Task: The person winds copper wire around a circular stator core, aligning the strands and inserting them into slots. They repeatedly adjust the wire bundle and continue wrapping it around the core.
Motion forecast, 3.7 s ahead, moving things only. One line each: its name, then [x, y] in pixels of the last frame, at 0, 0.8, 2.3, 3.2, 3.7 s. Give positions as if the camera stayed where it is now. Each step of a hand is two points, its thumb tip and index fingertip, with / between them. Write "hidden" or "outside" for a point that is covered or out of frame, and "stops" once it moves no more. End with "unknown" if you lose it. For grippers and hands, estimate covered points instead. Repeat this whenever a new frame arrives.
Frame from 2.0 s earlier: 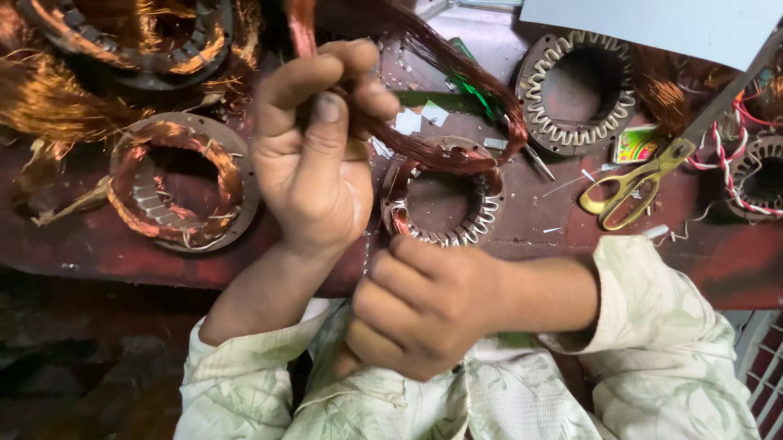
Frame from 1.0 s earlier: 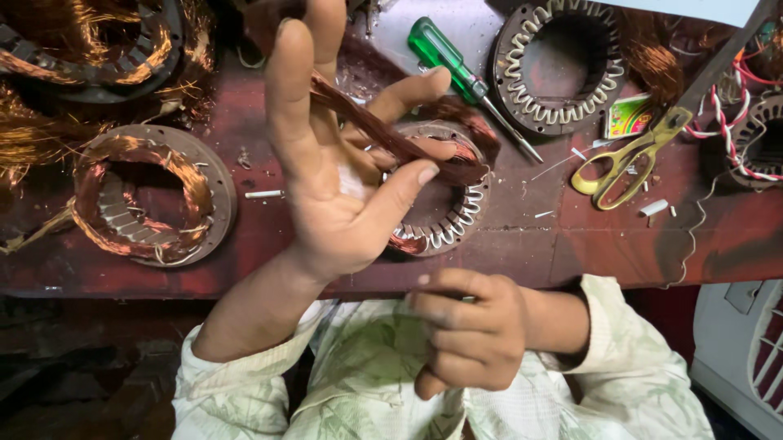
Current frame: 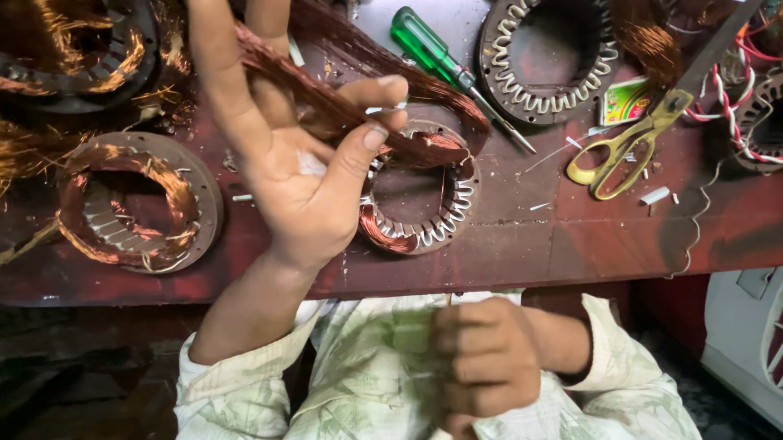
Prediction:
loose loop of copper wire: [355, 76] [351, 209] [262, 208] [203, 143] [200, 146]
left hand: [374, 122]/[204, 18] [308, 265]/[325, 218] [172, 296]/[277, 296] [20, 359]/[177, 299] [57, 380]/[216, 297]
right hand: [445, 414]/[463, 377] [411, 274]/[417, 244] [388, 281]/[379, 268] [430, 266]/[429, 243] [368, 328]/[361, 330]

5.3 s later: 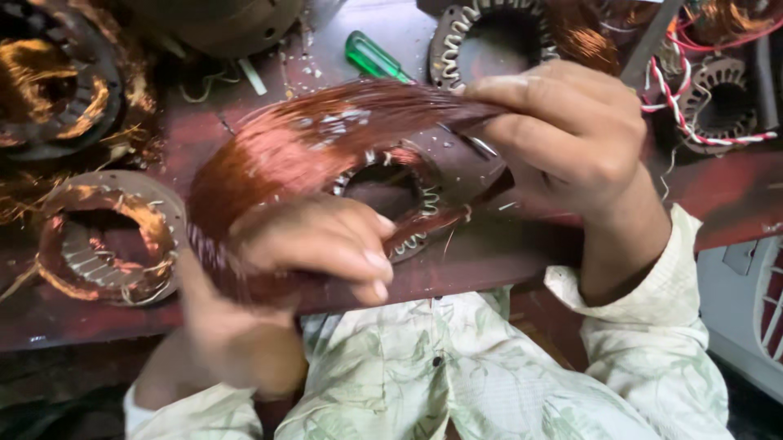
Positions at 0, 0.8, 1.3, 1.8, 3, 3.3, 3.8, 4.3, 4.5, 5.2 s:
loose loop of copper wire: [343, 171] [396, 128] [402, 118] [402, 141] [512, 195] [504, 217] [481, 223] [433, 241] [424, 236] [433, 230]
left hand: [283, 359]/[374, 257] [281, 176]/[266, 100] [265, 164]/[259, 106] [275, 191]/[289, 122] [401, 359]/[444, 341] [355, 324]/[400, 349] [344, 313]/[370, 341] [296, 308]/[332, 339] [276, 287]/[316, 308] [307, 294]/[340, 300]

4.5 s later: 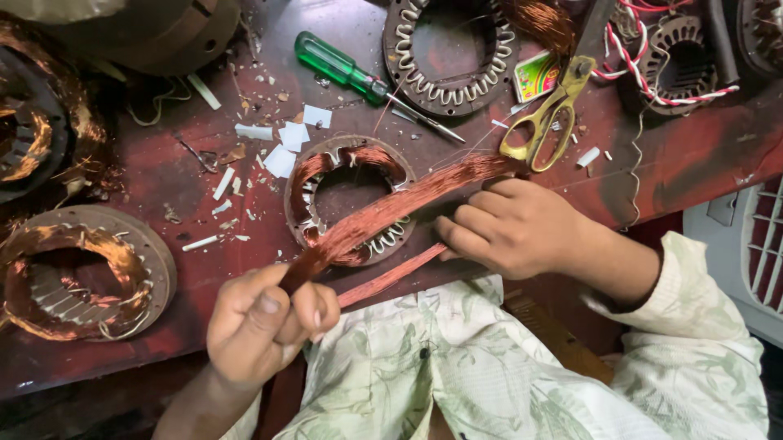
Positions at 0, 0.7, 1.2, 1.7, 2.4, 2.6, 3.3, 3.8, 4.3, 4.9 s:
loose loop of copper wire: [404, 226] [414, 219] [442, 216] [490, 225] [497, 220] [490, 222] [492, 219] [505, 235] [472, 223] [448, 201]
left hand: [259, 296]/[304, 311] [292, 298]/[328, 300] [347, 289]/[376, 297] [423, 340]/[423, 326] [413, 351]/[389, 343] [412, 344]/[410, 331] [411, 345]/[408, 331] [422, 382]/[407, 353] [386, 396]/[346, 339] [415, 307]/[397, 265]
right hand: [446, 248]/[441, 221] [466, 197]/[454, 187] [417, 268]/[406, 266] [397, 265]/[397, 266] [414, 282]/[428, 298] [407, 271]/[407, 288] [393, 262]/[393, 278] [406, 265]/[401, 291] [406, 285]/[395, 258] [406, 234]/[418, 214]

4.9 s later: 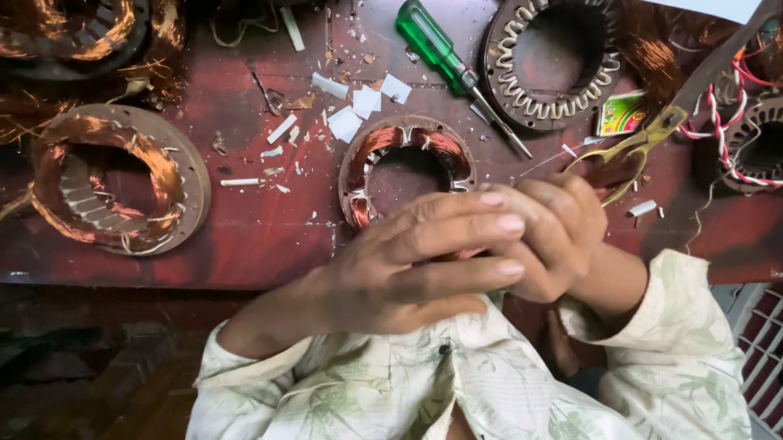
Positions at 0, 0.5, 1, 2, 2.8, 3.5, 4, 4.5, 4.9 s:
loose loop of copper wire: [538, 208] [535, 203] [548, 200] [541, 200] [426, 212] [407, 212] [405, 208] [410, 197] [416, 193]
partly wound stator core with white slot liners: [409, 181] [409, 181] [413, 190] [450, 210] [421, 210] [421, 203] [419, 205] [400, 217] [400, 208]
left hand: [477, 304]/[488, 258] [443, 264]/[425, 234] [392, 187]/[367, 122] [451, 258]/[422, 209] [327, 191]/[358, 158] [375, 212]/[399, 185] [405, 201]/[420, 181] [408, 204]/[414, 187] [419, 201]/[416, 184]
right hand: [471, 229]/[491, 212] [473, 220]/[471, 202] [484, 226]/[473, 210] [477, 245]/[474, 223] [475, 245]/[476, 226] [470, 238]/[470, 221] [481, 257]/[484, 192] [476, 203]/[499, 194] [467, 209]/[473, 184]

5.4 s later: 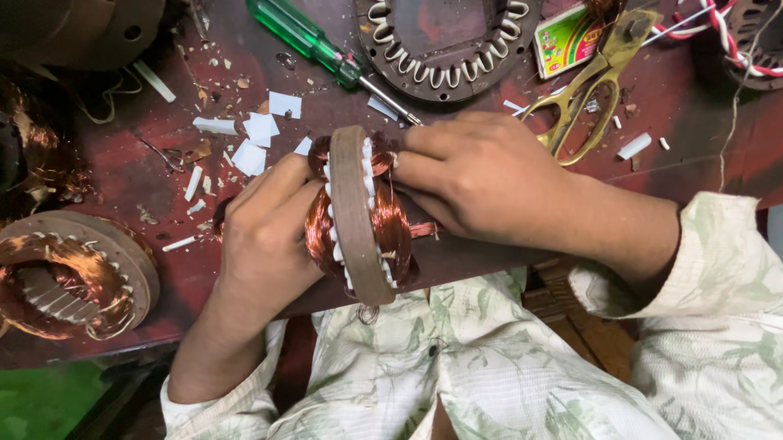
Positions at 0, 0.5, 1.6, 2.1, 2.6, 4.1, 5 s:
loose loop of copper wire: [336, 210] [335, 212] [321, 220] [306, 238] [303, 236] [285, 214] [299, 218]
partly wound stator core with white slot liners: [357, 215] [360, 210] [349, 220] [332, 235] [335, 228] [351, 227] [362, 235]
left hand: [349, 212]/[335, 195] [347, 212]/[331, 192] [316, 206]/[308, 195] [327, 236]/[315, 198] [331, 221]/[302, 208] [347, 194]/[335, 132] [323, 195]/[332, 137]
right hand: [413, 199]/[412, 175] [402, 201]/[403, 176] [397, 196]/[404, 174] [395, 209]/[402, 194] [392, 210]/[402, 196] [395, 206]/[403, 181] [398, 174]/[413, 163]

